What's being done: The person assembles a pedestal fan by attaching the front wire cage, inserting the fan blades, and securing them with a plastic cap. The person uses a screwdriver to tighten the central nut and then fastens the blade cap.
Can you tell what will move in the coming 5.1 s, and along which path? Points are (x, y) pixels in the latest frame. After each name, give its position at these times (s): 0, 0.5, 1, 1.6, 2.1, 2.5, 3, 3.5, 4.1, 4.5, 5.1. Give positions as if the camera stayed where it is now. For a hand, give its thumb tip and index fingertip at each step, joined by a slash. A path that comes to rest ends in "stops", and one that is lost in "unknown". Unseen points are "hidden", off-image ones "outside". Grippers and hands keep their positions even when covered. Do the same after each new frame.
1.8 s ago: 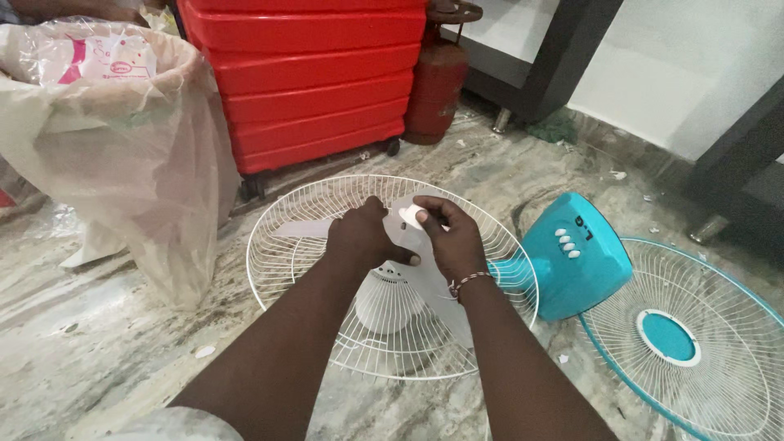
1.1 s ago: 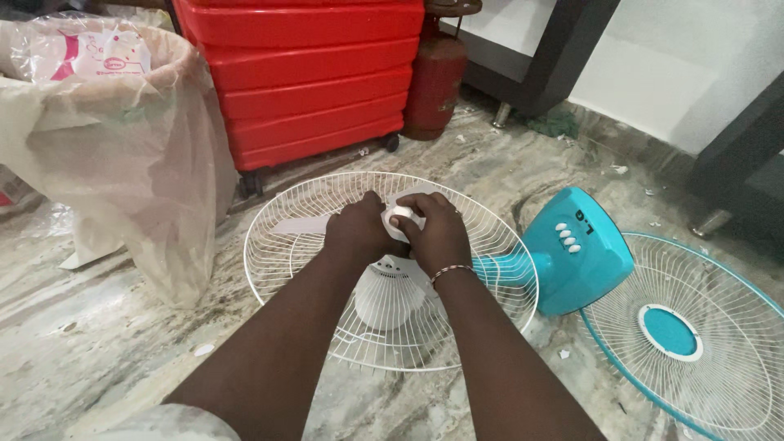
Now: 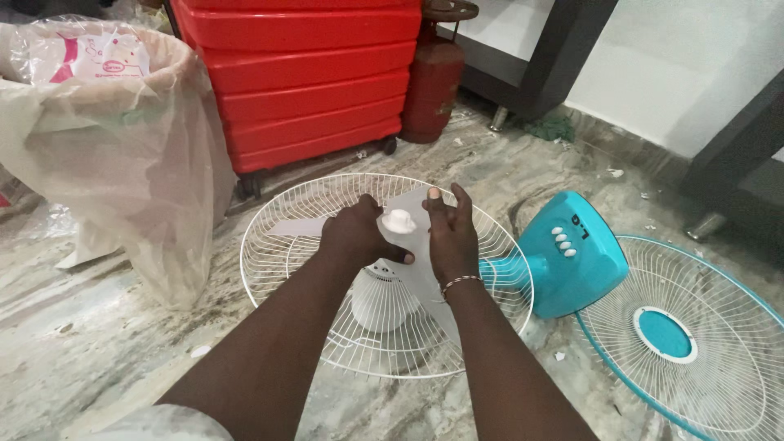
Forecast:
white plastic blade cap: (398, 220) (398, 220) (428, 202) (399, 216) (398, 219) (398, 218) (396, 220) stops
left hand: (411, 268)/(373, 211) (411, 267)/(373, 212) (412, 267)/(375, 211) (412, 263)/(377, 210) (413, 266)/(377, 212) (410, 262)/(387, 203) (405, 259)/(391, 214) (408, 261)/(385, 207) stops
right hand: (436, 193)/(443, 194) (429, 195)/(430, 203) (432, 203)/(430, 196) (399, 220)/(401, 203) (400, 221)/(401, 207) (386, 225)/(405, 212) (389, 224)/(406, 213) (402, 224)/(419, 194) (424, 214)/(431, 197) (421, 204)/(429, 191) (390, 226)/(398, 210)

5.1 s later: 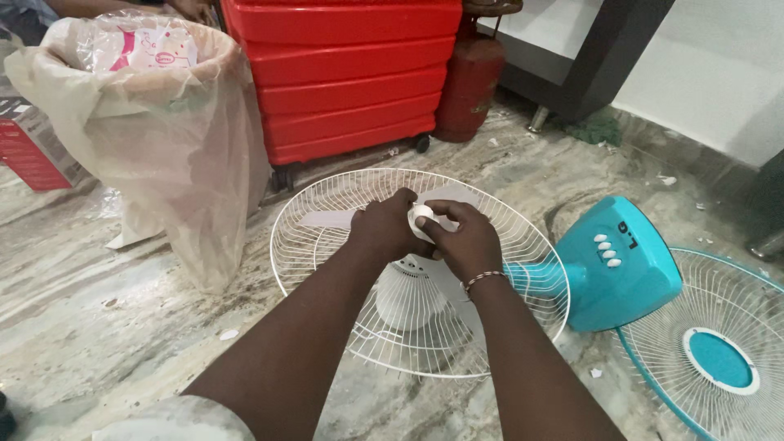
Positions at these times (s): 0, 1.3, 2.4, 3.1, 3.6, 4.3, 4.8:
left hand: (438, 263)/(412, 204) (435, 262)/(417, 201) (426, 250)/(416, 205) (432, 268)/(415, 208) (425, 267)/(414, 212) (433, 267)/(418, 213) (432, 269)/(418, 214)
right hand: (422, 226)/(430, 210) (416, 220)/(429, 206) (416, 224)/(428, 206) (425, 208)/(432, 206) (414, 214)/(428, 205) (415, 233)/(426, 209) (418, 244)/(451, 221)

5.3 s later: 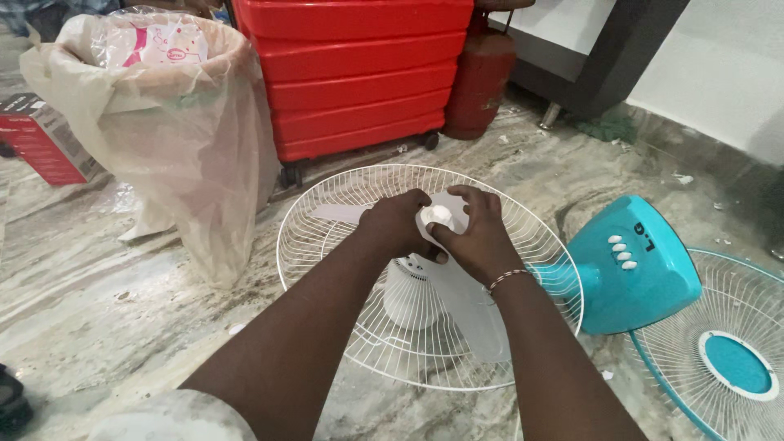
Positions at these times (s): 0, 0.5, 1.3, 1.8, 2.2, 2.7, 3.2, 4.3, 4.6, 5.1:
translucent three-blade fan rotor: (435, 227) (434, 225) (433, 228) (432, 224) (433, 225) (433, 229) (428, 231) (426, 237) stops
left hand: (441, 265)/(424, 207) (441, 262)/(430, 201) (434, 263)/(430, 216) (439, 263)/(429, 202) (438, 263)/(433, 208) (435, 262)/(428, 206) (435, 270)/(424, 200) (431, 268)/(431, 213) (433, 273)/(437, 218) (430, 275)/(418, 211)
right hand: (432, 231)/(454, 198) (430, 222)/(442, 207) (425, 231)/(448, 215) (430, 225)/(452, 219) (424, 228)/(455, 212) (431, 224)/(448, 210) (422, 216)/(436, 202) (419, 213)/(450, 208) (418, 232)/(430, 213) (417, 225)/(425, 211)

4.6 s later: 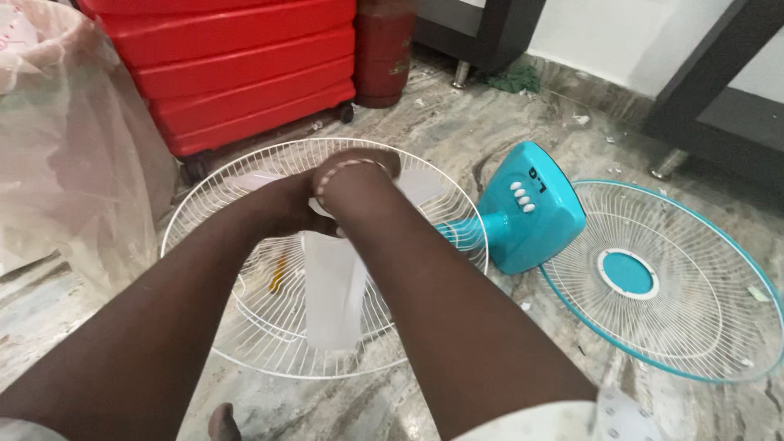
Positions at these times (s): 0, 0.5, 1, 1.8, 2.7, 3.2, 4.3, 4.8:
left hand: (346, 236)/(346, 180) (344, 239)/(326, 176) (341, 242)/(329, 178) (340, 234)/(331, 177) (338, 233)/(336, 181) (342, 232)/(339, 169) (337, 208)/(330, 182) (338, 199)/(324, 180)
right hand: (326, 198)/(339, 176) (323, 190)/(332, 175) (324, 183)/(340, 173) (317, 190)/(337, 177) (317, 208)/(355, 181) (367, 197)/(366, 187) (334, 218)/(343, 182) (341, 206)/(359, 179)

